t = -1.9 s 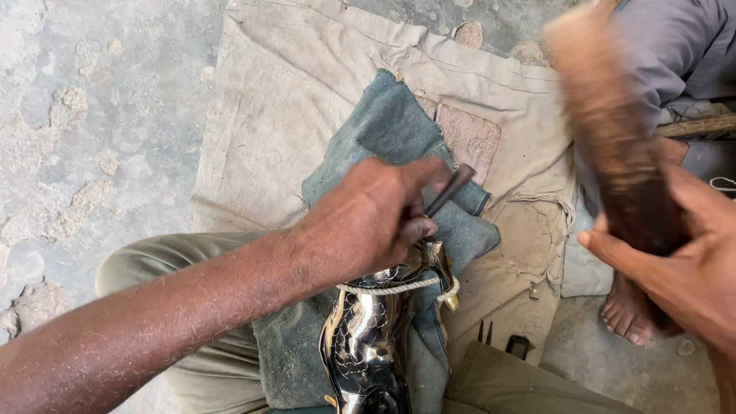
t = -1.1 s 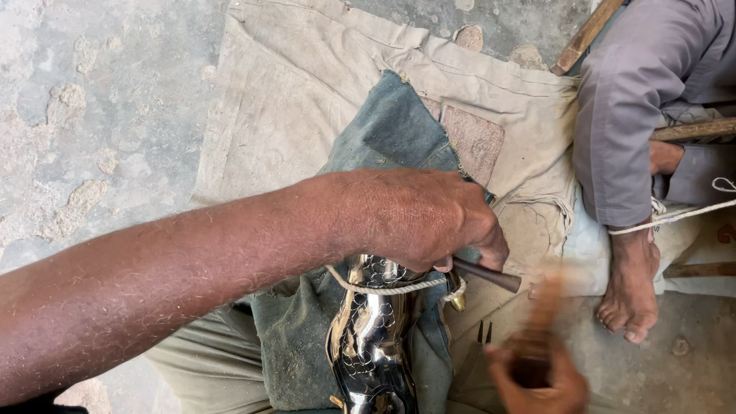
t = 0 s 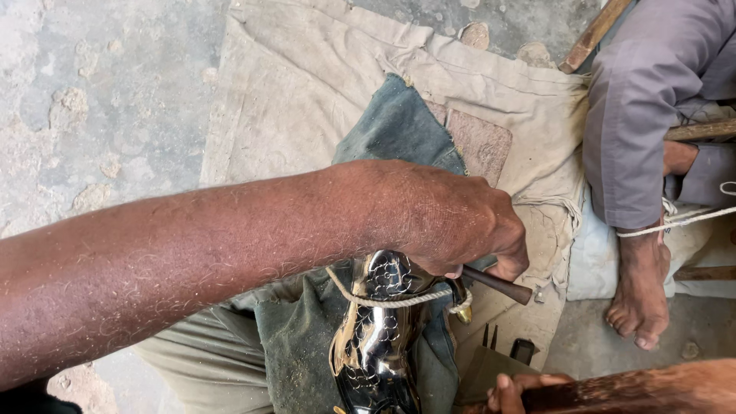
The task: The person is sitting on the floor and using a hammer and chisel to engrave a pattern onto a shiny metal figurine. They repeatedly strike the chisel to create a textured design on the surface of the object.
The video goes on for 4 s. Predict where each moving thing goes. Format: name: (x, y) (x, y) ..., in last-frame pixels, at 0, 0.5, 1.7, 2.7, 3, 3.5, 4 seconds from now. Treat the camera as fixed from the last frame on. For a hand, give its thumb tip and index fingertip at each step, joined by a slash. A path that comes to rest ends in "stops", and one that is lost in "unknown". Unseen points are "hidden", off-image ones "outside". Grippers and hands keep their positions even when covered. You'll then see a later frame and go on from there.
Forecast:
dark metal chisel: (492, 282) (484, 269) (501, 280) (490, 236) (459, 217) (466, 216) (495, 238)
wooden stick mallet: (615, 392) (610, 383) (534, 349) (617, 288) (669, 236) (575, 206) (601, 257)
left hand: (460, 278)/(513, 274) (448, 279)/(511, 266) (466, 288)/(522, 277) (456, 237)/(498, 221) (452, 247)/(451, 219) (460, 248)/(459, 215) (464, 254)/(496, 224)
right hand: (508, 368)/(543, 370) (486, 372)/(509, 363) (477, 382)/(507, 360) (589, 342)/(622, 314) (621, 308)/(634, 254) (612, 249)/(614, 191) (596, 314)/(615, 263)

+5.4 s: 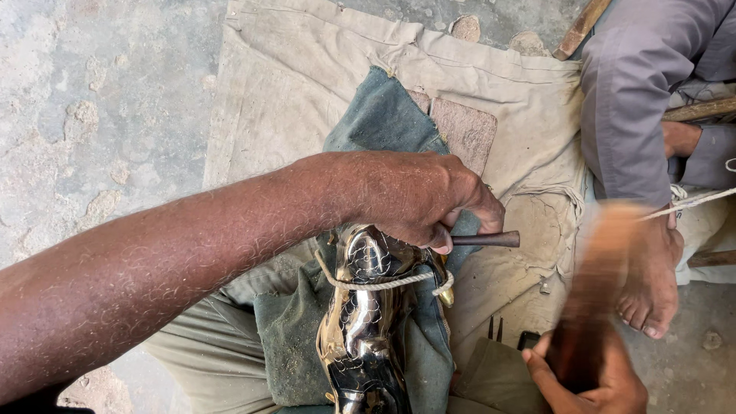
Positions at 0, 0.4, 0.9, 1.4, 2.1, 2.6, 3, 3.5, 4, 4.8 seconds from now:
dark metal chisel: (478, 239) (461, 209) (444, 198) (461, 204) (481, 236) (475, 214) (477, 222) (463, 204) (473, 214) (436, 209)
wooden stick mallet: (591, 316) (629, 245) (585, 178) (559, 224) (564, 300) (605, 308) (581, 297) (658, 217) (660, 237) (594, 336)
left hand: (444, 255)/(487, 232) (426, 227)/(463, 199) (437, 229)/(432, 196) (440, 233)/(459, 197) (452, 256)/(488, 227) (452, 240)/(481, 202) (447, 246)/(477, 205) (445, 234)/(451, 202) (456, 246)/(465, 204) (426, 229)/(447, 190)
right hand: (535, 354)/(566, 322) (575, 312)/(586, 262) (593, 242)/(607, 203) (567, 289)/(575, 226) (542, 345)/(568, 306) (548, 340)/(570, 297) (568, 333)/(582, 272) (595, 273)/(605, 265) (593, 285)/(617, 234) (556, 350)/(573, 316)

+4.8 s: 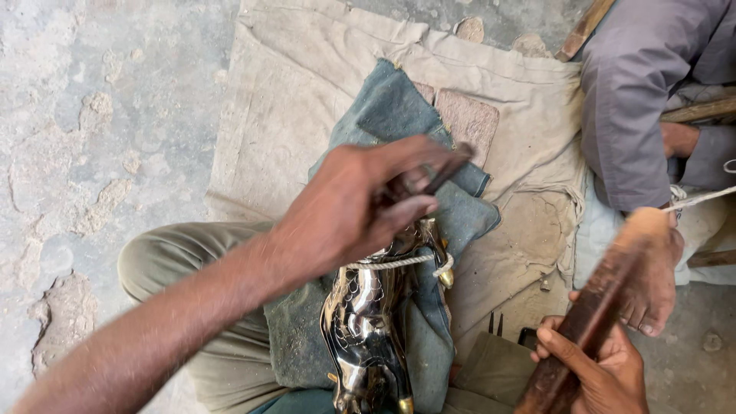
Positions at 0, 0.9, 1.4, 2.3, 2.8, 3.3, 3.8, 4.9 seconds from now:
dark metal chisel: (442, 176) (385, 186) (422, 185) (452, 240) (394, 210) (353, 215) (343, 223) (365, 220)
wooden stick mallet: (592, 316) (570, 92) (561, 201) (585, 292) (625, 356) (517, 239) (417, 212) (417, 248)
left hand: (433, 195)/(453, 158) (400, 210)/(378, 177) (417, 211)/(425, 171) (432, 247)/(473, 225) (401, 232)/(424, 196) (370, 236)/(349, 209) (361, 240)/(338, 222) (371, 250)/(349, 236)
right hand: (555, 330)/(573, 298) (590, 185)/(578, 144) (589, 248)/(598, 188) (524, 328)/(557, 302) (522, 352)/(559, 344) (547, 291)/(505, 212) (508, 286)/(489, 187) (507, 295)/(477, 199)

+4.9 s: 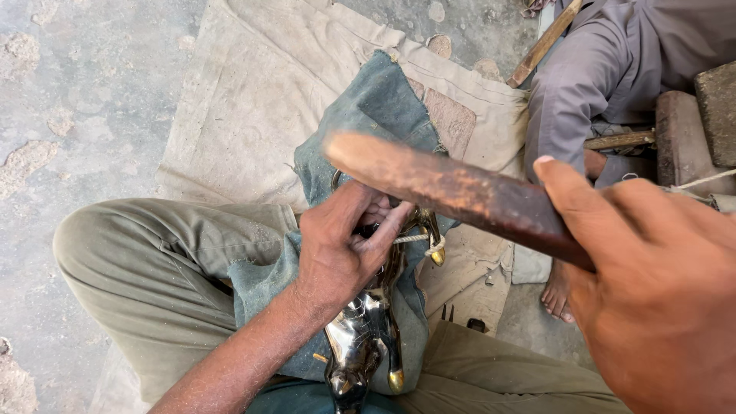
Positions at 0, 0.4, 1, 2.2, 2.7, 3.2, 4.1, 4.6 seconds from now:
dark metal chisel: (407, 180) (417, 179) (456, 182) (406, 175) (401, 184) (388, 193) (439, 194) (462, 233)
wooden stick mallet: (477, 198) (545, 134) (586, 205) (581, 246) (524, 184) (532, 119) (550, 202) (590, 295)
left hand: (407, 211)/(387, 196) (421, 202)/(418, 164) (443, 209)/(454, 173) (413, 205)/(404, 166) (406, 210)/(400, 171) (399, 214)/(386, 178) (428, 219)/(438, 179) (439, 230)/(474, 212)
right hand: (554, 238)/(554, 147) (563, 207)/(570, 144) (573, 260)/(591, 226) (533, 291)/(549, 279) (581, 221)/(581, 162) (542, 215)/(545, 140) (539, 283)/(553, 252) (515, 328)/(531, 316)

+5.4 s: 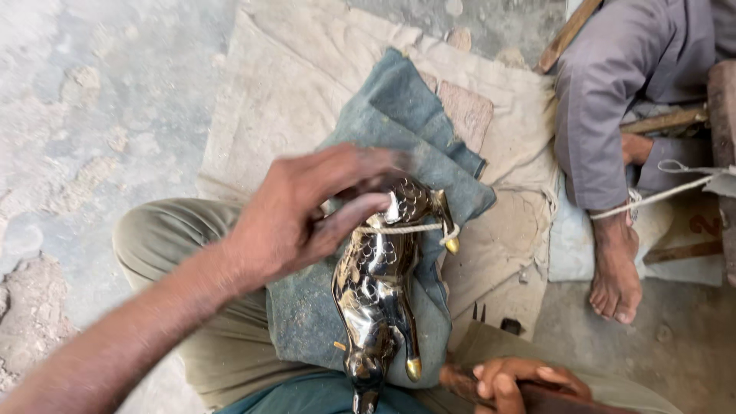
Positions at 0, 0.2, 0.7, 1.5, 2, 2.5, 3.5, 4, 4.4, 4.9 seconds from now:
dark metal chisel: (374, 179) (349, 224) (333, 204) (357, 204) hidden hidden (386, 156) (420, 150) (428, 157) (414, 158)
wooden stick mallet: (546, 401) (585, 371) (517, 340) (537, 295) (587, 255) (545, 278) (505, 270) (669, 246) (604, 157) (560, 128)
shiny metal bull figurine: (377, 276) (380, 276) (387, 269) (389, 265) (396, 269) (388, 266) stops
white rope: (400, 230) (400, 230) (400, 230) (400, 230) (447, 234) (410, 254) stops
left hand: (384, 204)/(401, 168) (348, 240)/(346, 215) (341, 214)/(343, 212) (359, 223)/(360, 211) (420, 269)/(427, 245) (391, 251)/(388, 230) (400, 179)/(404, 154) (410, 179)/(419, 136) (415, 180)/(425, 137) (411, 185)/(409, 142)
right hand: (499, 365)/(527, 352) (462, 350)/(485, 338) (421, 351)/(447, 343) (453, 315)/(470, 301) (482, 278)/(502, 268) (480, 283)/(497, 279) (451, 295)/(468, 272) (547, 301)/(578, 280) (604, 234)/(625, 175) (592, 228)/(599, 145)

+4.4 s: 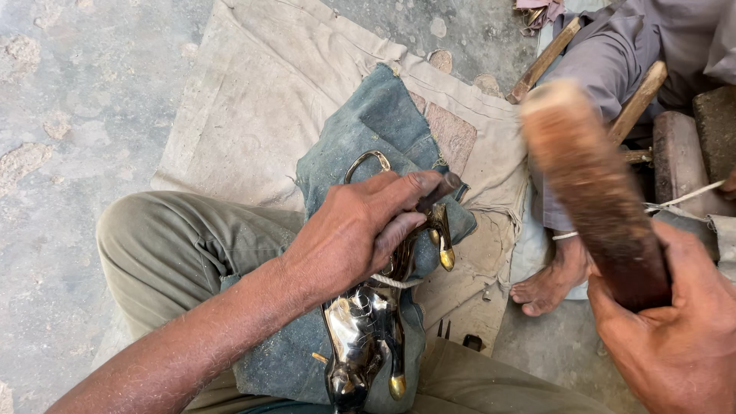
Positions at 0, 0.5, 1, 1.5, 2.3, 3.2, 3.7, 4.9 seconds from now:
dark metal chisel: (436, 195) (420, 194) (415, 200) (417, 222) (475, 256) (466, 276) (451, 214) (403, 215)
wooden stick mallet: (600, 207) (568, 179) (593, 167) (637, 200) (538, 301) (493, 334) (579, 340) (529, 212)
left hand: (420, 218)/(435, 175) (414, 222)/(417, 178) (416, 226)/(415, 185) (419, 244)/(422, 208) (448, 265)/(484, 241) (457, 247)/(456, 255) (430, 235)/(452, 207) (400, 237)/(398, 204)
right hand: (596, 283)/(619, 227) (594, 282)/(606, 202) (604, 293)/(624, 200) (565, 319)/(613, 276) (524, 337)/(550, 323) (454, 354)/(473, 351) (488, 367)/(525, 340) (561, 294)/(586, 222)

